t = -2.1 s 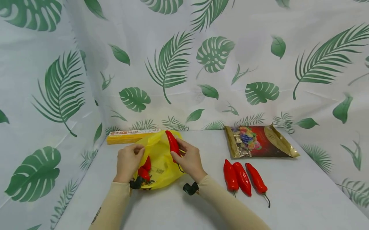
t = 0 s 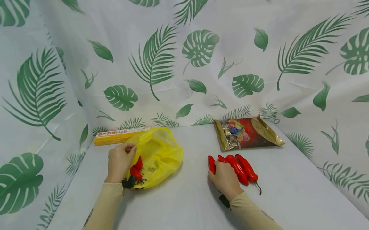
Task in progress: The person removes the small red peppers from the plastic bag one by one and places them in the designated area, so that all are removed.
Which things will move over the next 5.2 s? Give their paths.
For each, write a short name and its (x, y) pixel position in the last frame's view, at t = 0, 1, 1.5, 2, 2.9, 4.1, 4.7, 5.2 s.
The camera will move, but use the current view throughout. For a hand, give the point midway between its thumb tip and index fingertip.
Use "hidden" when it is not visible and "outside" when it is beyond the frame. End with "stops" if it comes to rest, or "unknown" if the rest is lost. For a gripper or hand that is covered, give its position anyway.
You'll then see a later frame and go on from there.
yellow plastic bag: (157, 157) (156, 156) (153, 154) (151, 153) (153, 150) (154, 155) (148, 159) (153, 159)
red pepper with curved stem: (138, 163) (138, 163) (138, 163) (138, 163) (134, 152) (148, 153) (159, 152) (182, 153)
left hand: (143, 146) (141, 145) (140, 142) (136, 144) (136, 145) (138, 147) stops
right hand: (217, 173) (210, 160) (173, 154) (148, 152) (139, 153) (153, 153) (163, 150) (186, 150)

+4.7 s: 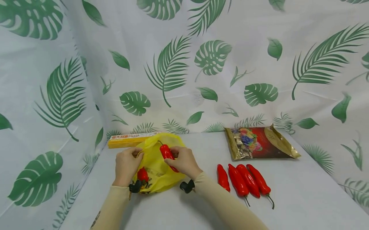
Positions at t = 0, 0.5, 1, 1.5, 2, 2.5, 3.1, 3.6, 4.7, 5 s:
yellow plastic bag: (158, 164) (162, 163) (165, 162) (166, 162) (166, 161) (166, 162) (167, 161) (166, 161) (159, 156) (166, 156)
red pepper with curved stem: (168, 157) (191, 159) (206, 166) (211, 169) (214, 170) (214, 173) (215, 175) (216, 174) (219, 181) (219, 181)
right hand: (173, 155) (195, 156) (210, 165) (214, 171) (218, 172) (219, 178) (221, 184) (221, 179) (161, 158) (149, 166)

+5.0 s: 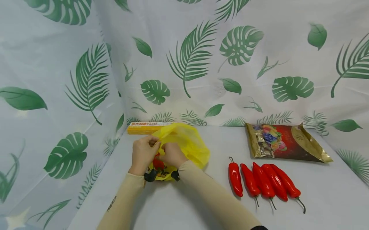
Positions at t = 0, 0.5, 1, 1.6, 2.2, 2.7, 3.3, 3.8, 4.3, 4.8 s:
yellow plastic bag: (182, 148) (181, 148) (181, 148) (185, 149) (186, 147) (184, 148) (177, 154) stops
plump red pepper: (158, 163) (156, 155) (156, 159) (160, 158) (167, 151) (175, 150) (183, 142) (190, 141) (204, 150) (219, 167)
left hand: (166, 141) (163, 141) (164, 141) (168, 141) (169, 142) (168, 141) (170, 141) (169, 141) (165, 141) (158, 139)
right hand: (165, 155) (163, 159) (164, 162) (172, 162) (174, 155) (181, 154) (189, 144) (196, 142) (210, 153) (223, 170)

